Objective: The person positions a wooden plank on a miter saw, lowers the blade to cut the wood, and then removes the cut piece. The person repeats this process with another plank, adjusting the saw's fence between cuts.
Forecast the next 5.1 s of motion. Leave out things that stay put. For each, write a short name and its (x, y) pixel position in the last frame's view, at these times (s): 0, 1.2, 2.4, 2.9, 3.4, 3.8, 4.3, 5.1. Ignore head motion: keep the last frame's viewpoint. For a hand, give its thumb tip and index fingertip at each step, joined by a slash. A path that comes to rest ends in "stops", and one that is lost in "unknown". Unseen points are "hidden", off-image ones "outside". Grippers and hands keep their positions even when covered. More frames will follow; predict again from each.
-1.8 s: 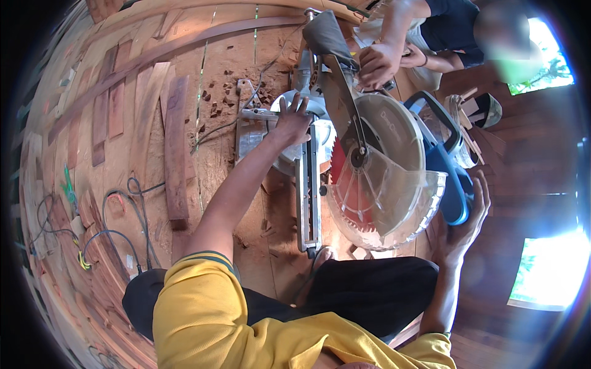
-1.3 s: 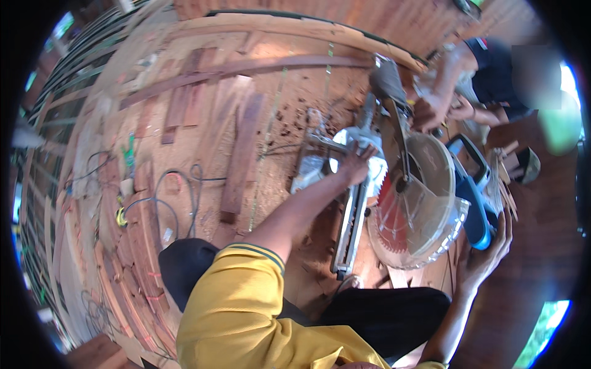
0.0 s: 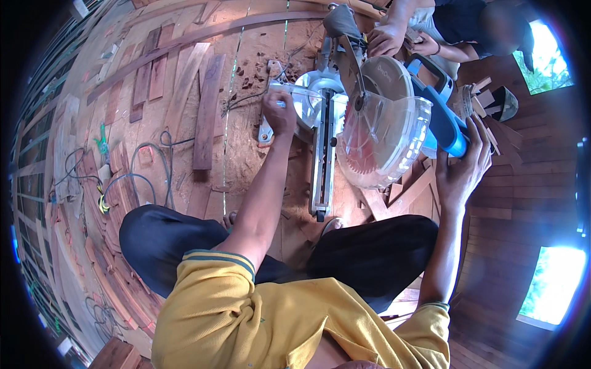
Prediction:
miter saw head with blue handle: (386, 118) (388, 118) (364, 146) (363, 148) (363, 146) stops
left hand: (285, 95)/(285, 97) (161, 68)/(175, 59) (165, 65)/(175, 57) (172, 61)/(183, 53) (174, 71)/(185, 63) (174, 63)/(184, 55) (182, 60)/(191, 53) (178, 55)/(192, 49)
right hand: (446, 141)/(471, 117) (447, 142)/(474, 123) (401, 217)/(415, 187) (394, 224)/(410, 188) (390, 223)/(411, 189) unknown

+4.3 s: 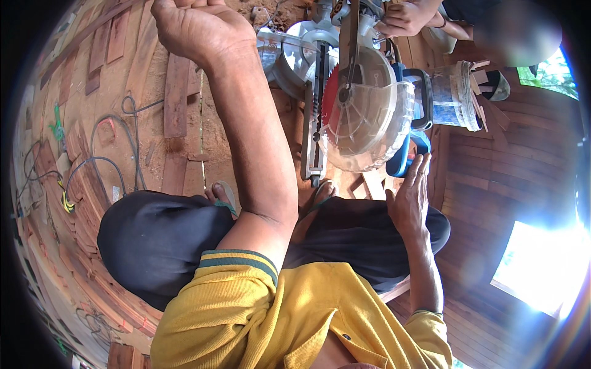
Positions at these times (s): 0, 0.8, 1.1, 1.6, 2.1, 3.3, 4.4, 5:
left hand: outside outside (131, 11)/outside (142, 8)/outside (142, 12)/outside (141, 11)/outside (132, 13)/outside (134, 9)/outside

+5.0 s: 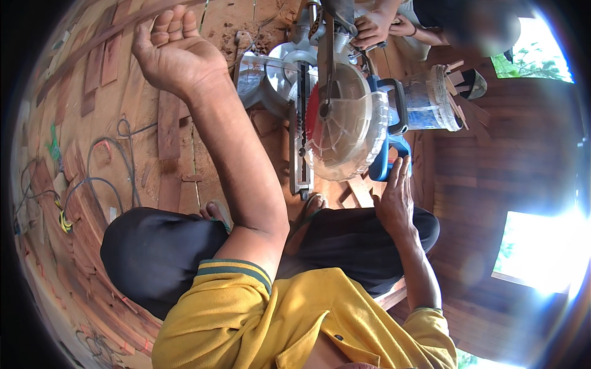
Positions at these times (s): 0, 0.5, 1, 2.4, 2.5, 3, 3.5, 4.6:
miter saw head with blue handle: (347, 120) (347, 121) (346, 121) (370, 117) (374, 118) (376, 113) (375, 113) (347, 120)
left hand: (135, 35)/(156, 21) (130, 39)/(159, 19) (132, 33)/(159, 21) (105, 52)/(124, 32) (100, 58)/(119, 38) (98, 56)/(117, 35) (113, 45)/(139, 29) (121, 37)/(135, 28)
right hand: (378, 193)/(401, 158) (377, 192)/(398, 159) (378, 192)/(397, 158) (396, 180)/(431, 148) (403, 176)/(439, 146) (402, 177)/(437, 146) (402, 177)/(437, 147) (395, 207)/(398, 169)

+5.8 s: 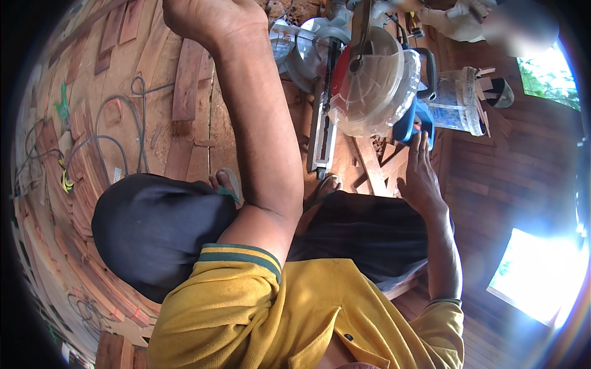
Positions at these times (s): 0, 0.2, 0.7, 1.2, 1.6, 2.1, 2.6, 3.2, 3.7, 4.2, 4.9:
miter saw head with blue handle: (377, 78) (377, 65) (376, 55) (423, 38) (439, 31) (430, 41) stops
short reddish wooden plank: (369, 164) (369, 164) (369, 164) (369, 164) (369, 164) (369, 164) (369, 164) (369, 164) (369, 164) (368, 154) (401, 188)
left hand: outside outside outside (125, 5)/outside (87, 19)/outside outside/(239, 10) (268, 233)/(256, 221) (314, 202)/(335, 140) (181, 149)/(168, 140) (175, 149)/(165, 132) (159, 194)/(131, 151)
right hand: (404, 179)/(421, 134) (415, 162)/(423, 117) (413, 147)/(424, 107) (466, 82)/(491, 59) (490, 38)/(514, 24) (375, 124)/(375, 117) (317, 118)/(317, 106) (329, 157)/(331, 144) (371, 156)/(377, 149) (358, 190)/(373, 183) (333, 212)/(334, 199)

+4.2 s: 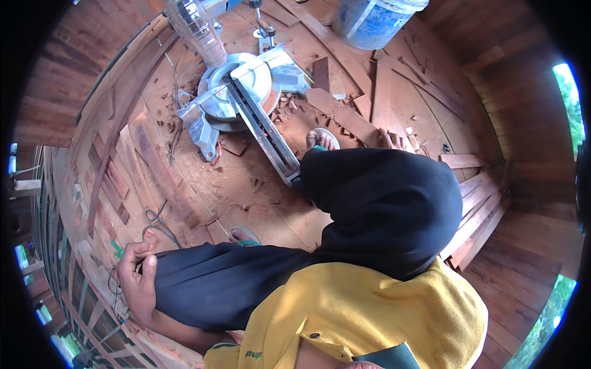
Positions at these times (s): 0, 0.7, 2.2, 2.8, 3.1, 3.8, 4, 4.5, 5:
short reddish wooden plank: (351, 121) (398, 129) stops
left hand: (149, 255)/(147, 248) (157, 278)/(143, 264) (198, 300)/(176, 276) (254, 148)/(241, 137) (245, 137)/(238, 131) (250, 111)/(248, 107) (255, 125)/(251, 124) (268, 141)/(264, 137) (264, 139)/(263, 141)
right hand: (370, 159)/(380, 142) (334, 207)/(332, 192) (343, 141)/(341, 130) (319, 177)/(316, 156) (319, 178)/(316, 158) (319, 181)/(316, 162) (319, 181)/(316, 162) (317, 181)/(315, 163) (315, 180)/(314, 163)

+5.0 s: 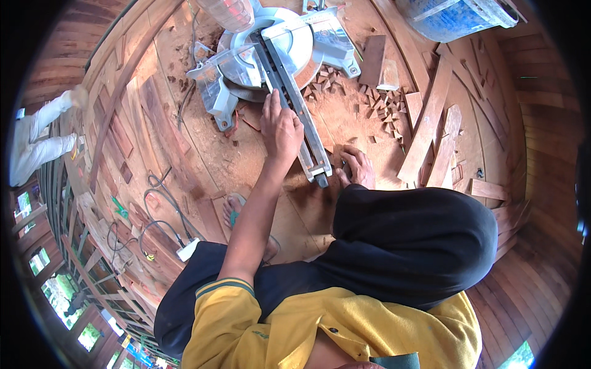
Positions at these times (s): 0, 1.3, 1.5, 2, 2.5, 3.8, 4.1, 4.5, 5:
left hand: (291, 116)/(289, 117) (294, 116)/(294, 117) (291, 116)/(292, 117) (295, 123)/(292, 114) (296, 122)/(295, 118) (303, 121)/(296, 104) (320, 108)/(309, 86) (322, 104)/(306, 82) (319, 104)/(314, 88)

